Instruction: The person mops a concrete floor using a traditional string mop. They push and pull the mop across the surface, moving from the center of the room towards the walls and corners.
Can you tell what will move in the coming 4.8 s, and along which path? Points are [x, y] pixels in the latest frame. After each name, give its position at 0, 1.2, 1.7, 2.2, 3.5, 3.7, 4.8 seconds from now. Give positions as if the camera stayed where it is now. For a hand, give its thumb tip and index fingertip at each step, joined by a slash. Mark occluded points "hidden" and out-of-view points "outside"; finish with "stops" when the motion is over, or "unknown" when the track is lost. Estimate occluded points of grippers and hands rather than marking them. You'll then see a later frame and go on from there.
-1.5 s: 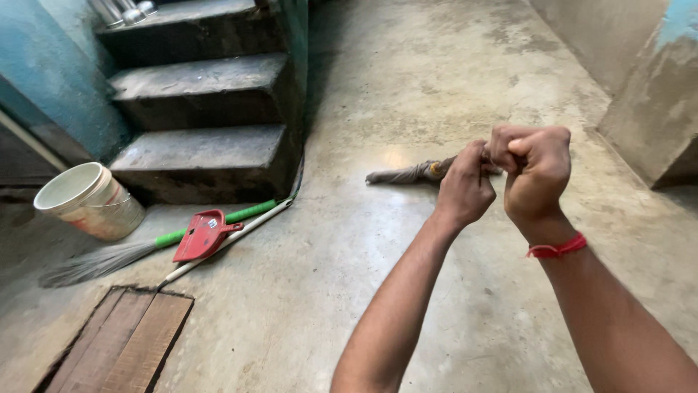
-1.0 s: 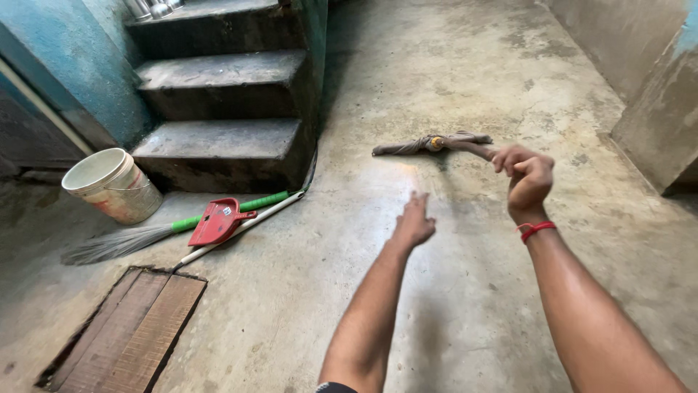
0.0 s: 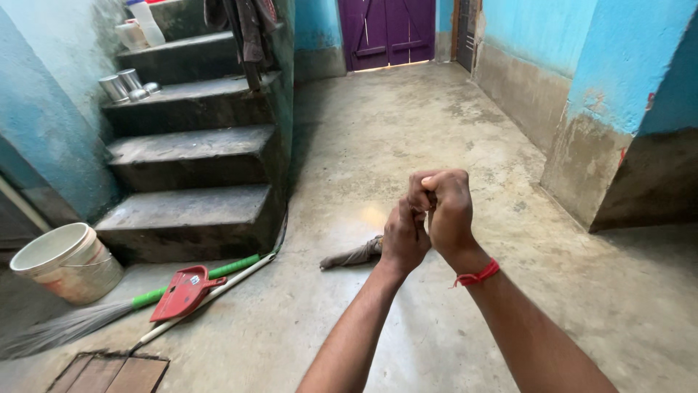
cloth-wrapped mop with wooden handle: [378, 246] [349, 225] [336, 267] [317, 225] [343, 277] [344, 280] [356, 250]
left hand: [418, 215]/[416, 204] [387, 231]/[370, 206] [400, 222]/[391, 212] [385, 224]/[379, 213] [426, 233]/[415, 227] [425, 234]/[409, 231] [385, 290]/[369, 260]
right hand: [431, 179]/[436, 206] [405, 204]/[400, 214] [433, 168]/[419, 206] [414, 210]/[406, 229] [461, 212]/[458, 242] [457, 218]/[450, 246] [446, 256]/[441, 264]

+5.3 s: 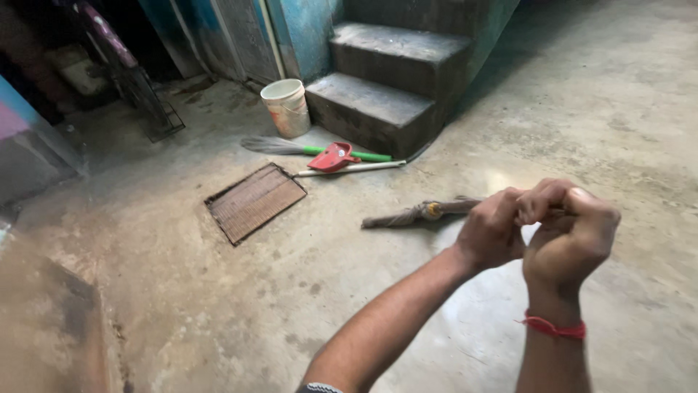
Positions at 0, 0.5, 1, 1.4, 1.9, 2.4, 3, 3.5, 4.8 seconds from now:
cloth-wrapped mop with wooden handle: [433, 210] [397, 147] [389, 163] [372, 191] [370, 173] [376, 162] [380, 203] [386, 191] [423, 192]
left hand: [521, 210]/[521, 200] [457, 179]/[464, 163] [430, 229]/[426, 201] [463, 196]/[465, 191] [433, 173]/[435, 173] [425, 216]/[416, 193] [457, 203]/[460, 189] [455, 192]/[457, 184] [517, 236]/[520, 222]
right hand: [577, 194]/[536, 218] [461, 172]/[459, 187] [451, 219]/[449, 226] [494, 178]/[473, 198] [443, 169]/[432, 192] [428, 188]/[420, 201] [497, 182]/[481, 216] [460, 175]/[455, 210] [579, 239]/[558, 268]

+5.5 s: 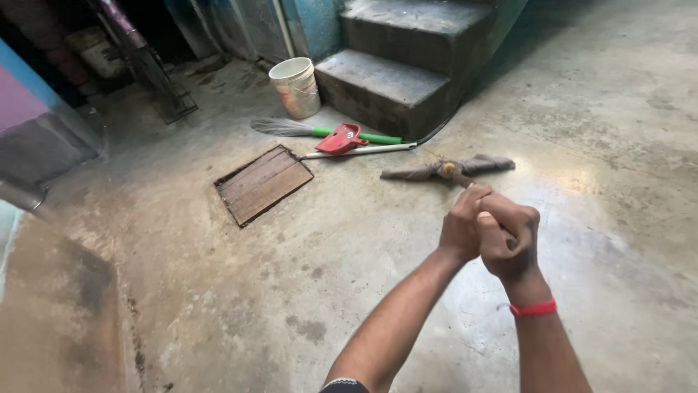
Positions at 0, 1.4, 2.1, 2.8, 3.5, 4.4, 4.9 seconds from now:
cloth-wrapped mop with wooden handle: [449, 170] [518, 344] [433, 215] [413, 219] [363, 249] [359, 208] [350, 267]
left hand: [501, 214]/[492, 197] [640, 297]/[642, 302] [516, 220]/[522, 214] [432, 264]/[429, 236] [475, 240]/[468, 228] [409, 279]/[398, 251] [458, 253]/[446, 236]
right hand: [488, 214]/[481, 213] outside [573, 216]/[553, 237] [502, 249]/[482, 272] [488, 240]/[479, 293] [422, 255]/[420, 271] [466, 247]/[451, 304]

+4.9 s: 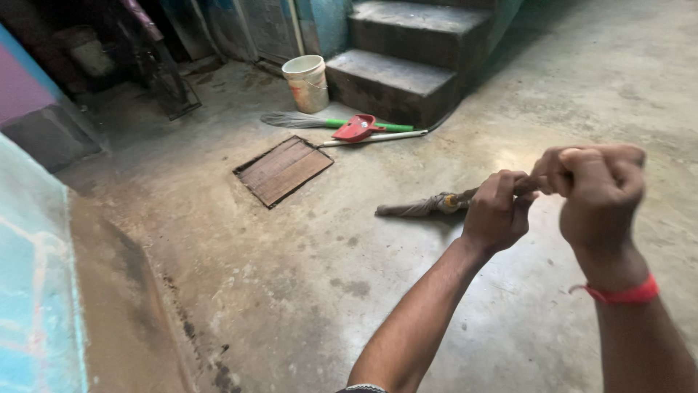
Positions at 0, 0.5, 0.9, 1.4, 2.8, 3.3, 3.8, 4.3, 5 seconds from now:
cloth-wrapped mop with wooden handle: [450, 203] [476, 193] [466, 150] [468, 171] [518, 170] [541, 207] [629, 292] [606, 231] [589, 205]
left hand: [532, 193]/[523, 180] [547, 198]/[544, 189] [498, 226]/[484, 197] [513, 227]/[502, 191] [550, 256]/[539, 244] [565, 268]/[553, 235] outside [665, 253]/[681, 242] [565, 303]/[571, 282]
right hand: [582, 154]/[568, 198] [604, 167]/[589, 200] [524, 195]/[513, 206] [537, 213]/[525, 221] [566, 202]/[558, 218] [633, 235]/[618, 258] outside outside [655, 261]/[629, 273]

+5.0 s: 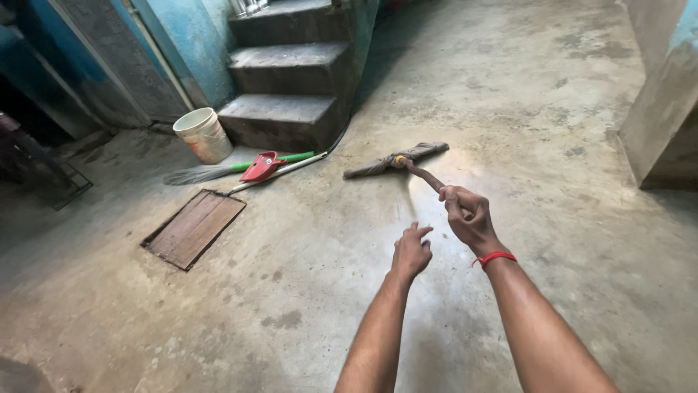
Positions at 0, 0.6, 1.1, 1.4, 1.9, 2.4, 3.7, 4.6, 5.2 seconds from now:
cloth-wrapped mop with wooden handle: [400, 162] [439, 213] [426, 173] [418, 151] [430, 179] [458, 203] [473, 195] [493, 165] [494, 156]
left hand: [428, 244]/[430, 226] [516, 196]/[516, 182] [480, 178]/[482, 158] [458, 219]/[462, 182] [464, 222]/[455, 187] [532, 211]/[517, 196] [536, 220]/[524, 179] [541, 164]/[539, 154] [489, 227]/[482, 203]
right hand: [449, 188]/[442, 203] [577, 141]/[549, 197] [509, 139]/[499, 176] [475, 168]/[468, 187] [484, 179]/[479, 200] [579, 196]/[544, 237] [578, 174]/[565, 216] [546, 148]/[545, 178] [522, 199]/[519, 216]

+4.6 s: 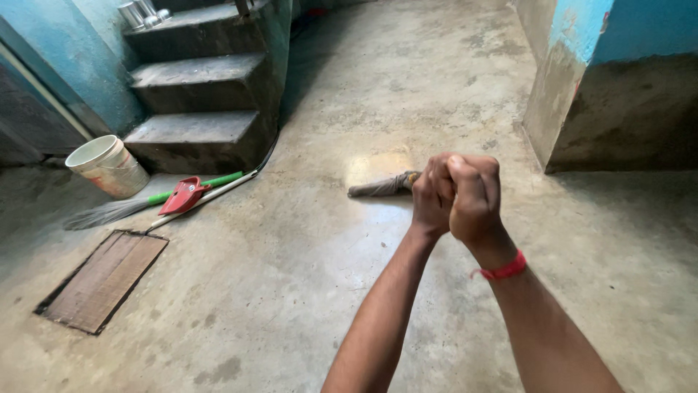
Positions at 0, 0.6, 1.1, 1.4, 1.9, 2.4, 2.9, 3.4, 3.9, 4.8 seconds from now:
cloth-wrapped mop with wooden handle: [411, 180] [413, 167] [440, 213] [461, 221] [453, 154] [450, 162] [471, 208] [460, 185] [472, 149] [556, 256]
left hand: [458, 172]/[455, 161] [421, 237]/[411, 212] [484, 202]/[486, 194] [508, 212]/[512, 205] [479, 206]/[466, 175] [420, 270]/[417, 256] [531, 202]/[530, 167] [539, 180]/[547, 167] [483, 258]/[488, 228] [656, 268]/[663, 245]
right hand: [456, 162]/[461, 193] [446, 209]/[446, 226] [510, 170]/[511, 208] [554, 180]/[555, 235] [468, 191]/[469, 205] [462, 201]/[466, 219] [555, 135]/[546, 157] [602, 113]/[574, 150] [512, 184]/[505, 196] outside

